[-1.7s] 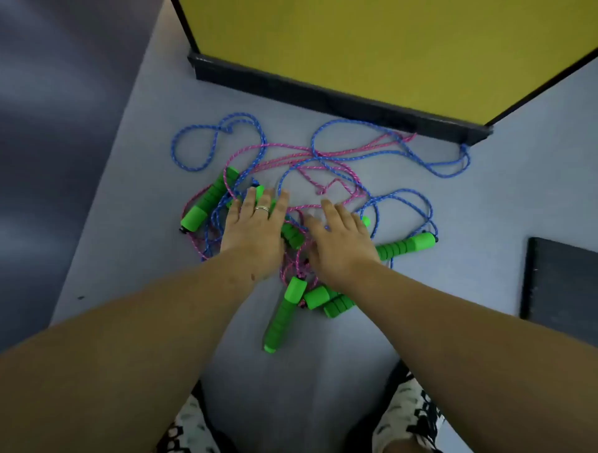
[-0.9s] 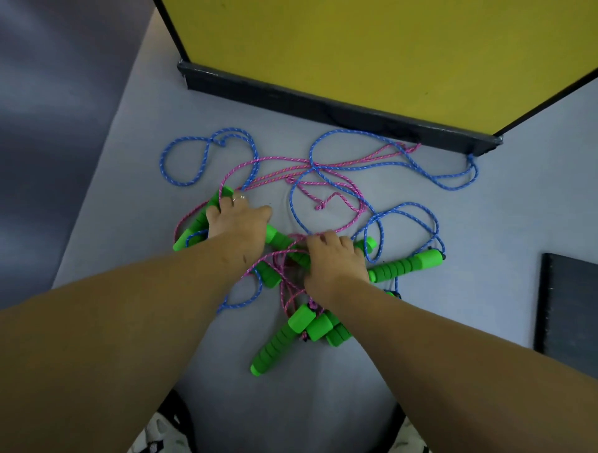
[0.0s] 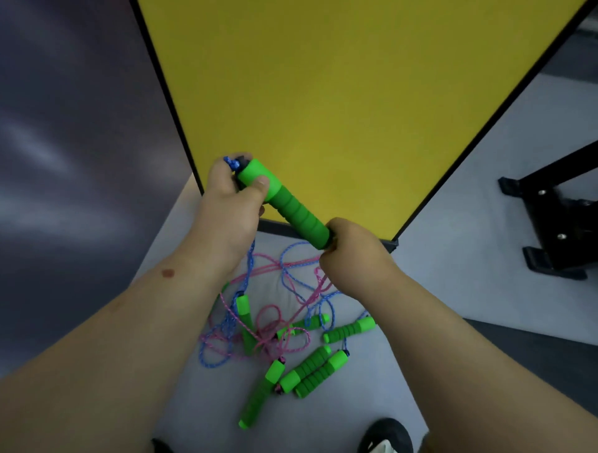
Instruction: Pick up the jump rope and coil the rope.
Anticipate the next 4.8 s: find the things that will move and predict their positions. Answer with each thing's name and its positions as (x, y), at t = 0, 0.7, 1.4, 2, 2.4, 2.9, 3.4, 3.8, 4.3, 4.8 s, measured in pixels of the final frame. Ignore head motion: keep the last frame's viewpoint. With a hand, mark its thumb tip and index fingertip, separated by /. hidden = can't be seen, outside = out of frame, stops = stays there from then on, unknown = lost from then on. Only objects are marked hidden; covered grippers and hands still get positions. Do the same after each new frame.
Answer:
blue jump rope with green handles: (280, 202) (269, 203) (275, 197) (288, 200) (302, 221) (288, 211) (266, 193) (196, 157) (224, 186) (293, 218)
left hand: (267, 176)/(259, 157) (288, 181)/(289, 166) (301, 175)/(289, 164) (312, 180)/(299, 158) (336, 217)/(344, 190) (315, 210)/(309, 178) (282, 168)/(264, 134) (198, 112)/(165, 86) (233, 148)/(214, 133) (329, 218)/(326, 169)
right hand: (333, 251)/(327, 249) (308, 225)/(309, 195) (316, 181)/(302, 176) (318, 186)/(306, 219) (329, 175)/(313, 186) (322, 189)/(306, 195) (313, 201)/(302, 215) (373, 227)/(366, 238) (300, 201)/(291, 213) (331, 172)/(331, 134)

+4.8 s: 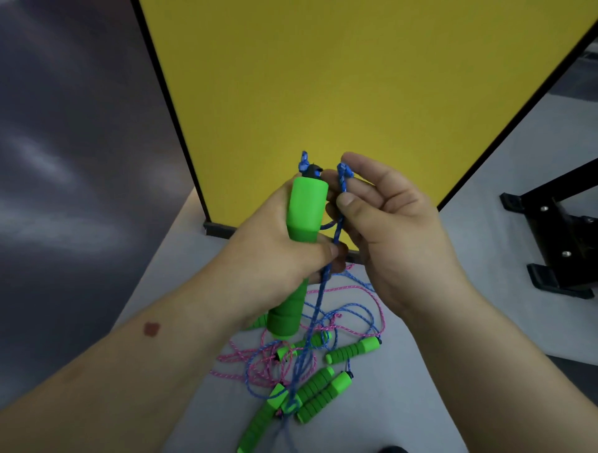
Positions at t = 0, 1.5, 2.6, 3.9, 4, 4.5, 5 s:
blue jump rope with green handles: (303, 248) (263, 210) (240, 196) (302, 228) (304, 231) (273, 208) (253, 192)
left hand: (338, 246)/(336, 195) (296, 188)/(274, 158) (262, 153)/(231, 117) (340, 230)/(333, 196) (342, 240)/(340, 195) (319, 200)/(297, 164) (286, 174)/(264, 145)
right hand: (341, 198)/(341, 161) (313, 236)/(301, 242) (350, 257)/(331, 229) (335, 199)/(329, 200) (339, 194)/(335, 193) (318, 220)/(302, 219) (356, 246)/(320, 205)

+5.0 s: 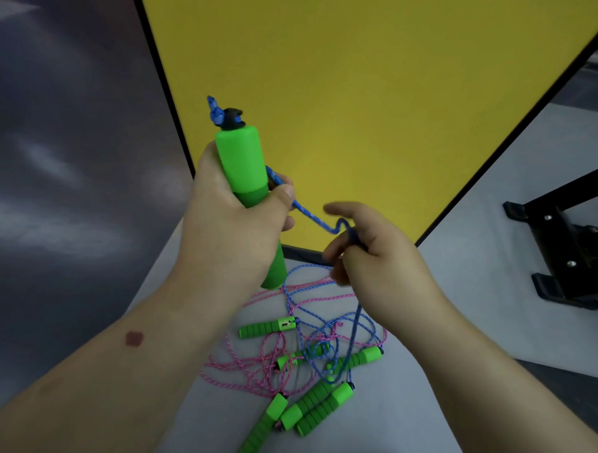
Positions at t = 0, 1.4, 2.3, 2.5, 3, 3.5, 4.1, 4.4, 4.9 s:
blue jump rope with green handles: (254, 201) (271, 218) (255, 203) (283, 223) (273, 216) (280, 221) (279, 222) (277, 220) (256, 204)
left hand: (288, 184)/(266, 155) (315, 206)/(287, 180) (292, 187)/(263, 171) (322, 217)/(304, 190) (319, 205)/(294, 163) (324, 211)/(302, 187) (327, 212)/(303, 184) (324, 203)/(301, 174) (300, 183)/(268, 152)
right hand: (358, 255)/(321, 214) (321, 235)/(311, 247) (313, 251)/(305, 262) (314, 235)/(309, 258) (315, 243)/(309, 257) (310, 245)/(314, 270) (311, 236)/(303, 255) (314, 237)/(304, 256) (306, 246)/(302, 265)

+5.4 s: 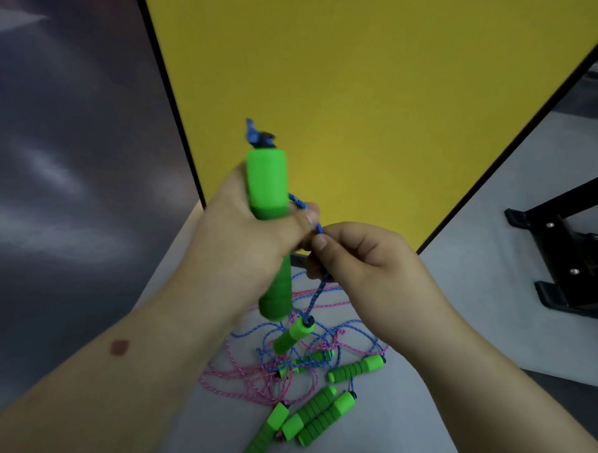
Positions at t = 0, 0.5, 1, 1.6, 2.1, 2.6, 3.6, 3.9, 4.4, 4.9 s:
blue jump rope with green handles: (273, 224) (255, 205) (263, 214) (278, 234) (304, 259) (309, 280) (324, 289) (330, 287) (296, 257) (322, 305)
left hand: (315, 209)/(288, 191) (297, 190)/(268, 157) (312, 198)/(284, 176) (301, 200)/(276, 166) (324, 232)/(301, 208) (335, 293)/(338, 260) (344, 331)/(346, 304) (344, 331)/(358, 322) (286, 288)/(273, 286) (302, 350)/(309, 323)
right hand: (318, 239)/(307, 262) (305, 256)/(306, 280) (313, 246)/(308, 271) (309, 250)/(304, 255) (341, 208)/(332, 223) (360, 195)/(374, 184) (355, 203)/(356, 221) (400, 171)/(352, 195) (318, 258)/(328, 277) (343, 229)/(344, 243)

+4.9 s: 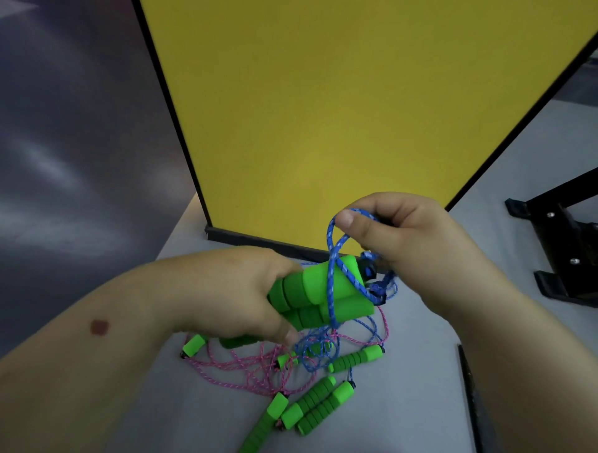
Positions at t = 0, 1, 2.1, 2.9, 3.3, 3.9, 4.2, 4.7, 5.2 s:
blue jump rope with green handles: (318, 294) (317, 289) (324, 292) (278, 204) (326, 297) (296, 185) (291, 201) (325, 297) (308, 180)
left hand: (297, 340)/(304, 313) (297, 327)/(325, 282) (303, 324)/(317, 278) (287, 239)/(258, 206) (312, 328)/(328, 271) (295, 231)/(282, 203) (280, 231)/(276, 191) (285, 311)/(328, 264) (292, 204)/(271, 164)
right hand: (339, 216)/(340, 230) (335, 236)/(335, 238) (324, 244)/(336, 235) (333, 232)/(329, 247) (330, 241)/(337, 234) (330, 226)/(327, 248) (335, 238)/(329, 251) (344, 228)/(351, 225) (324, 243)/(329, 259)

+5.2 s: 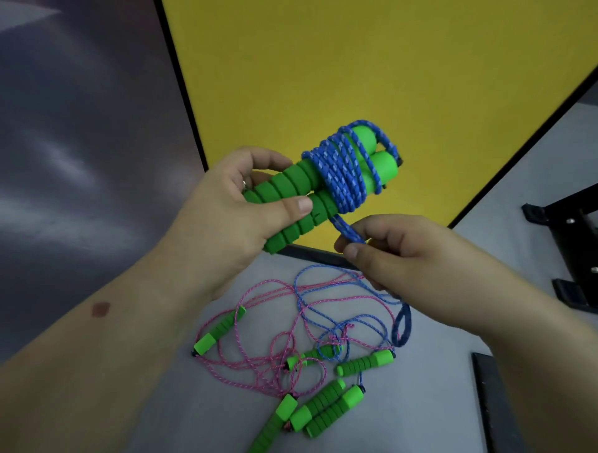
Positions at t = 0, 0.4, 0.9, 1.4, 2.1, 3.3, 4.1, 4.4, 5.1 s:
blue jump rope with green handles: (327, 182) (319, 241) (343, 308) (343, 194) (316, 187) (289, 159) (332, 186) (321, 184) (336, 190)
left hand: (311, 206)/(291, 166) (292, 242)/(305, 212) (297, 290)/(324, 245) (304, 199)/(293, 178) (315, 191)/(291, 195) (306, 180)/(281, 169) (351, 241)/(323, 201) (345, 266)/(318, 202) (326, 238)/(330, 220)
right hand: (342, 246)/(347, 261) (348, 273)/(352, 275) (358, 226)/(351, 215) (329, 257)/(323, 276) (334, 230)/(327, 213) (323, 240)/(329, 235) (353, 204)/(359, 231) (347, 217)/(346, 230) (340, 222)/(329, 212)

